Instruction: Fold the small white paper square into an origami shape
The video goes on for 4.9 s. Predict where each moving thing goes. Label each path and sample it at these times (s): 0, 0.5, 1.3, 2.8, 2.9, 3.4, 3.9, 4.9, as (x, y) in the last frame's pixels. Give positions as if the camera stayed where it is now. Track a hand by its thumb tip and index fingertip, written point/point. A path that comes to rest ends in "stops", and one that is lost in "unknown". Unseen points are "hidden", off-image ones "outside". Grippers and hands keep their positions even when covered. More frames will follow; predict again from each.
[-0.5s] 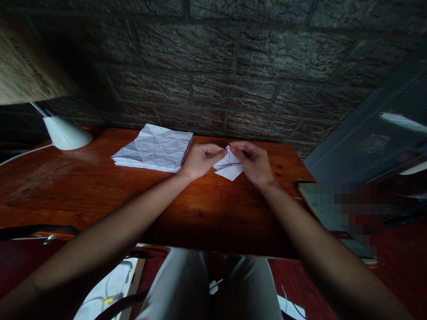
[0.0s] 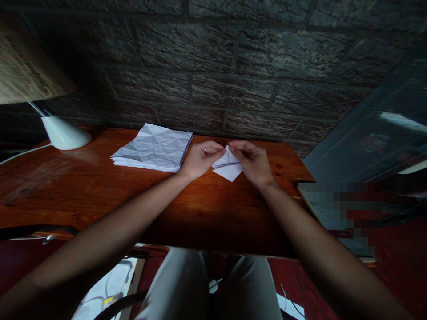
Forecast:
left hand: (227, 151)/(224, 152) (225, 150)/(223, 151) (225, 150)/(223, 151) (227, 151)/(228, 152) (228, 151)/(227, 152) (228, 152)/(228, 153) (228, 153)/(228, 154) (232, 157)/(231, 159)

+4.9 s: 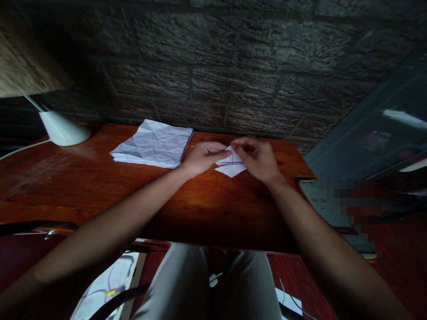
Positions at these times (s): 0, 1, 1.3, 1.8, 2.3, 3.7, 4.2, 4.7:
left hand: (233, 154)/(232, 156) (237, 155)/(229, 159) (237, 155)/(230, 159) (237, 155)/(232, 157) (235, 153)/(232, 153) (229, 147)/(231, 141) stops
right hand: (231, 145)/(228, 147) (232, 140)/(231, 144) (231, 139)/(230, 144) (234, 136)/(233, 142) (230, 143)/(228, 141) stops

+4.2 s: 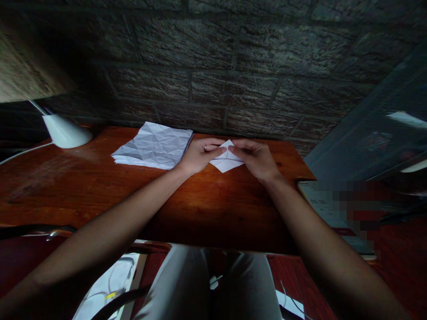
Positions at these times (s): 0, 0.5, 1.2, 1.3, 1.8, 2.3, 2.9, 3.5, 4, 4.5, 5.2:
left hand: (227, 150)/(229, 144) (225, 150)/(229, 141) (226, 153)/(229, 143) (226, 153)/(229, 143) (228, 149)/(228, 145) (225, 151)/(225, 148) (225, 153)/(224, 148) stops
right hand: (227, 147)/(226, 144) (228, 145)/(225, 145) (229, 144)/(226, 148) (229, 144)/(226, 149) (227, 146)/(224, 151) (227, 147)/(223, 153) (226, 148)/(223, 153) (224, 153)/(221, 151) (225, 153)/(221, 151) (225, 151)/(224, 151) (224, 150)/(225, 153)

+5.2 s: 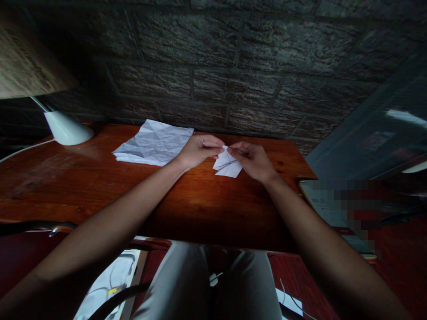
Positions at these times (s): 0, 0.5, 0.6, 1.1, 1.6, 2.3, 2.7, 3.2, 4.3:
small white folded origami paper: (228, 162) (229, 162) (229, 163) (229, 163) (229, 163) (228, 162) (230, 156) stops
left hand: (224, 151)/(224, 146) (224, 155)/(223, 147) (224, 156)/(223, 147) (227, 152)/(224, 148) (227, 152)/(223, 148) (225, 150)/(223, 146) (223, 144)/(221, 142) stops
right hand: (226, 149)/(226, 152) (227, 149)/(226, 152) (227, 149)/(225, 152) (227, 149)/(225, 152) (227, 150)/(224, 152) (224, 151)/(225, 147) (223, 156)/(229, 138) (225, 153)/(231, 140) (224, 155)/(228, 143)

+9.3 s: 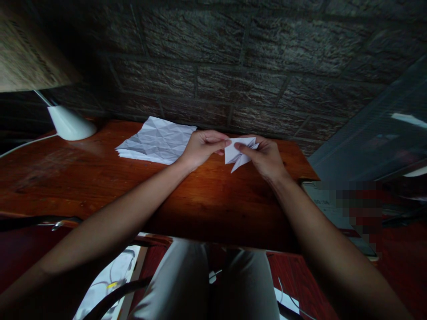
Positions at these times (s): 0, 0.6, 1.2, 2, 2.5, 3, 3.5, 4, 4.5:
small white folded origami paper: (240, 151) (240, 150) (239, 151) (238, 151) (238, 152) (234, 156) (233, 156) (233, 159) (235, 156)
left hand: (233, 142)/(229, 140) (234, 143)/(230, 137) (233, 141)/(228, 138) (231, 141)/(228, 137) (232, 141)/(228, 138) (236, 148)/(232, 146) (234, 145)/(232, 145) (237, 146)/(232, 151) (234, 145)/(231, 144)
right hand: (233, 144)/(234, 140) (233, 143)/(235, 140) (232, 147)/(236, 140) (235, 148)/(236, 143) (232, 149)/(234, 143) (229, 154)/(235, 141) (228, 154)/(233, 142) (228, 157)/(233, 144) (231, 151)/(236, 141)

